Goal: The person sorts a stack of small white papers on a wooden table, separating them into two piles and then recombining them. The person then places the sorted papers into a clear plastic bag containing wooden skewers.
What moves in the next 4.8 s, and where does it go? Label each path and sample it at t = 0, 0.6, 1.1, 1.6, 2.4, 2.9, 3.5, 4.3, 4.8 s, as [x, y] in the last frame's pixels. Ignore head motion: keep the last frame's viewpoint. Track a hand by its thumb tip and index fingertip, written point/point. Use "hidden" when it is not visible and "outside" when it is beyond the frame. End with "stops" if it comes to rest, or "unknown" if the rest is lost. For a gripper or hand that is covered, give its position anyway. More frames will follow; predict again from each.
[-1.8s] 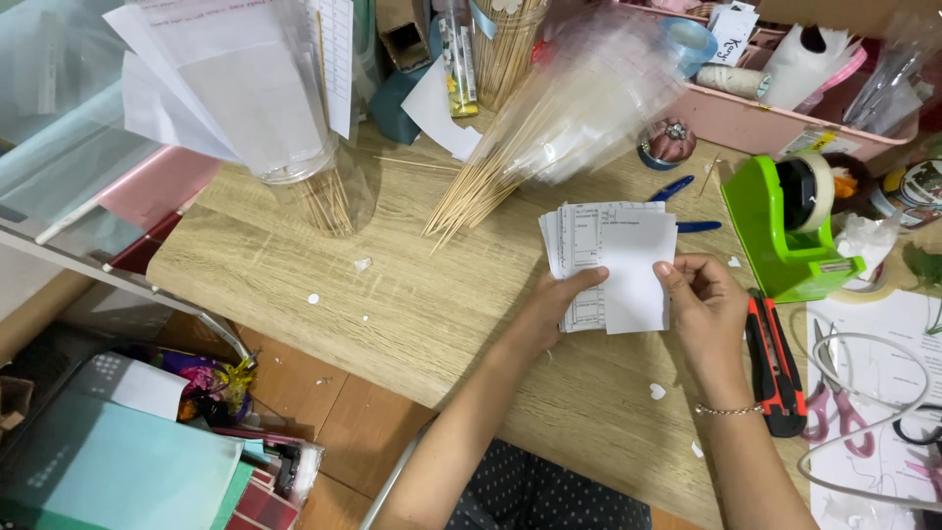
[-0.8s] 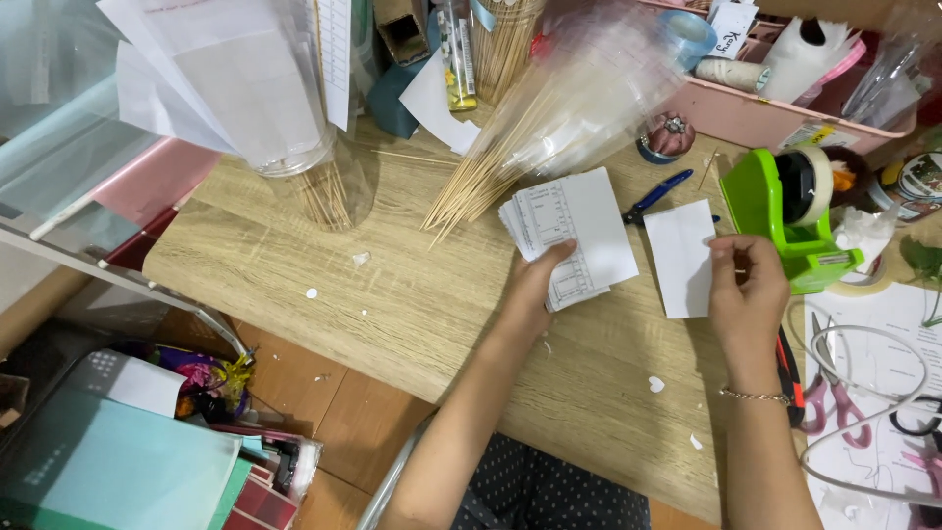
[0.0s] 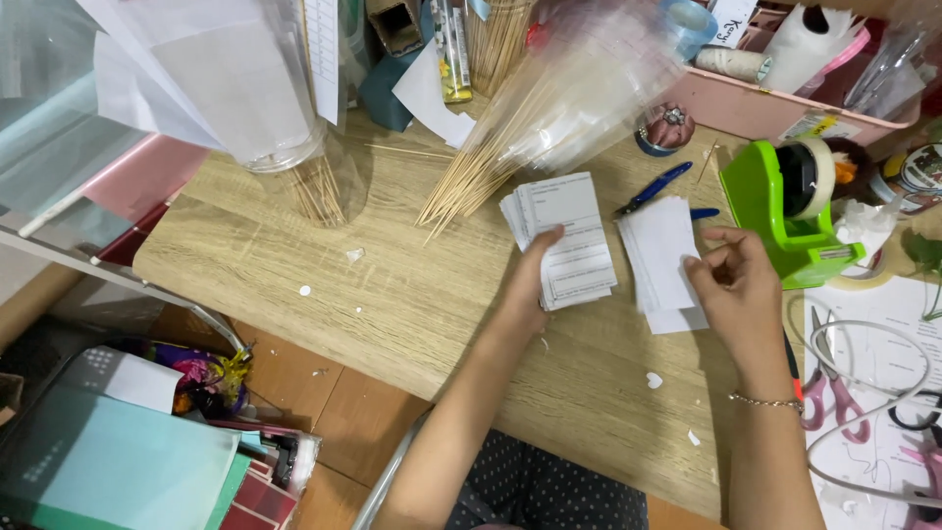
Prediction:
stack of small white papers: [559, 243] [584, 261] [571, 246] [560, 241] [630, 289] [621, 285] [585, 237] [531, 226] [531, 226]
printed form paper slip: [571, 236] [629, 255] [674, 265] [666, 315] hidden hidden hidden hidden hidden
grid-printed paper slips: hidden hidden [579, 243] [686, 244] hidden hidden hidden hidden hidden
bunch of skewers with paper-filled plastic sleeves: [243, 81] [243, 81] [243, 81] [243, 81] [243, 81] [243, 81] [243, 81] [243, 81] [251, 53]
left hand: [570, 221]/[556, 226] [608, 215]/[594, 233] [570, 223]/[579, 225] [541, 213]/[556, 216] [608, 263]/[585, 218] [618, 275]/[612, 238] [379, 228]/[320, 194] [357, 195]/[271, 166] [354, 197]/[281, 166]
right hand: [691, 263]/[706, 237] [649, 261]/[660, 256] [676, 254]/[687, 233] [690, 254]/[695, 236] [682, 264]/[678, 241] [633, 275]/[635, 246] [610, 296]/[606, 241] [313, 113]/[344, 14] [291, 108]/[289, 39]

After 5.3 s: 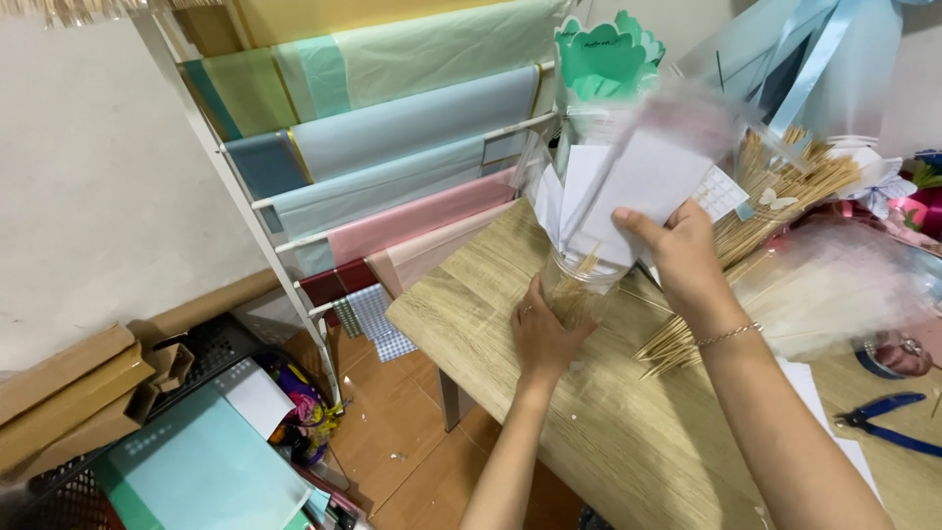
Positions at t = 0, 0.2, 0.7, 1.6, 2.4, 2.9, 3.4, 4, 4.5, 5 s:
bunch of skewers with paper-filled plastic sleeves: [642, 194] [726, 132] [902, 206] [814, 426] [777, 432] [773, 419] [791, 432] [788, 431] [763, 405] [781, 402]
short white paper slip: hidden hidden hidden hidden hidden hidden hidden hidden outside [863, 499]
left hand: [600, 323]/[536, 276] [600, 324]/[536, 277] [554, 320]/[514, 283] [682, 434]/[658, 424] [655, 391]/[639, 405] [643, 400]/[630, 395] [657, 398]/[635, 411] [655, 400]/[637, 407] [642, 392]/[628, 402] [667, 410]/[652, 375]
right hand: [607, 211]/[625, 188] [678, 146]/[709, 121] [856, 201]/[890, 159] [897, 449]/[924, 425] [901, 483]/[917, 481] [931, 513]/[924, 492] [932, 507]/[891, 492] [907, 509]/[879, 484] outside [911, 472]/[934, 464]

